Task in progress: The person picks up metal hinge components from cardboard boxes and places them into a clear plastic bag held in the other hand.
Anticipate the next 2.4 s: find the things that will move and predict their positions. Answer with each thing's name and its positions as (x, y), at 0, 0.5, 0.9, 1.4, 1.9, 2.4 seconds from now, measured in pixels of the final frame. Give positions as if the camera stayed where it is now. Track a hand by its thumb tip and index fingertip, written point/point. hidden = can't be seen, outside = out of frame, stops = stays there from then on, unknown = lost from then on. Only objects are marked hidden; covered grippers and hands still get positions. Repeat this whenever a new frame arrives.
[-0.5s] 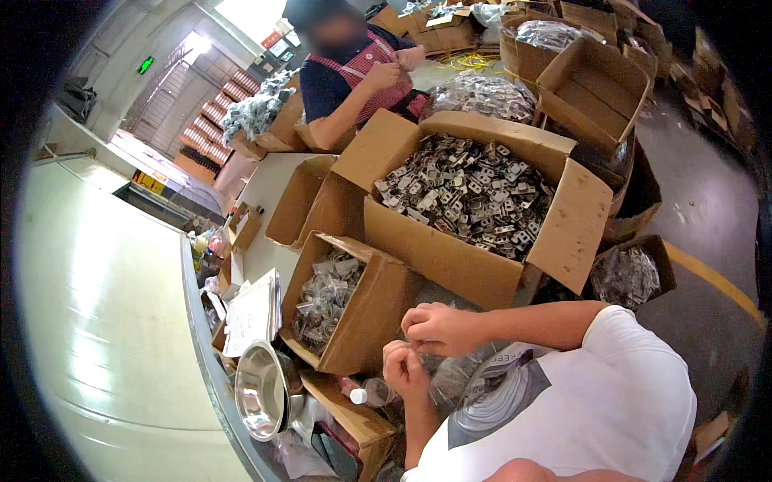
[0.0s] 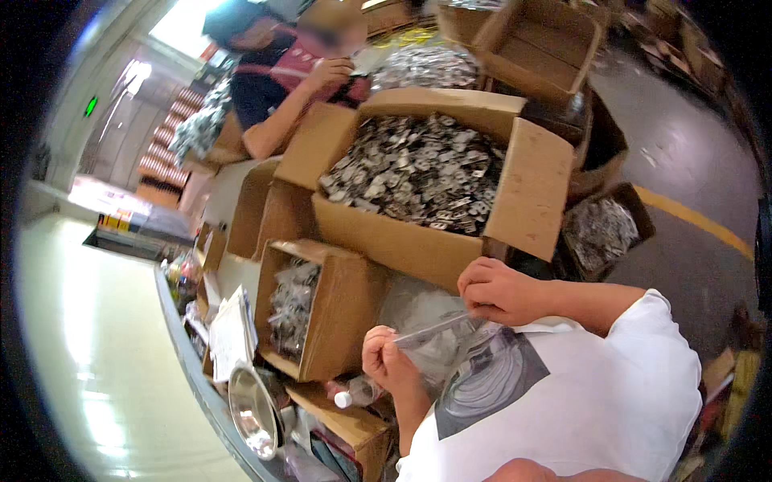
clear plastic bag of metal hinge parts: (437, 345) (616, 234) (597, 226) stops
left hand: (390, 340)/(387, 338) (329, 384)/(326, 354) (328, 402)/(315, 370) (317, 451)/(291, 424) (312, 467)/(277, 440) (412, 346)/(403, 343)
right hand: (475, 314)/(474, 303) (629, 216)/(641, 211) (541, 300)/(546, 295) (450, 347)/(441, 333) (436, 340)/(436, 330) (440, 322)/(440, 310)

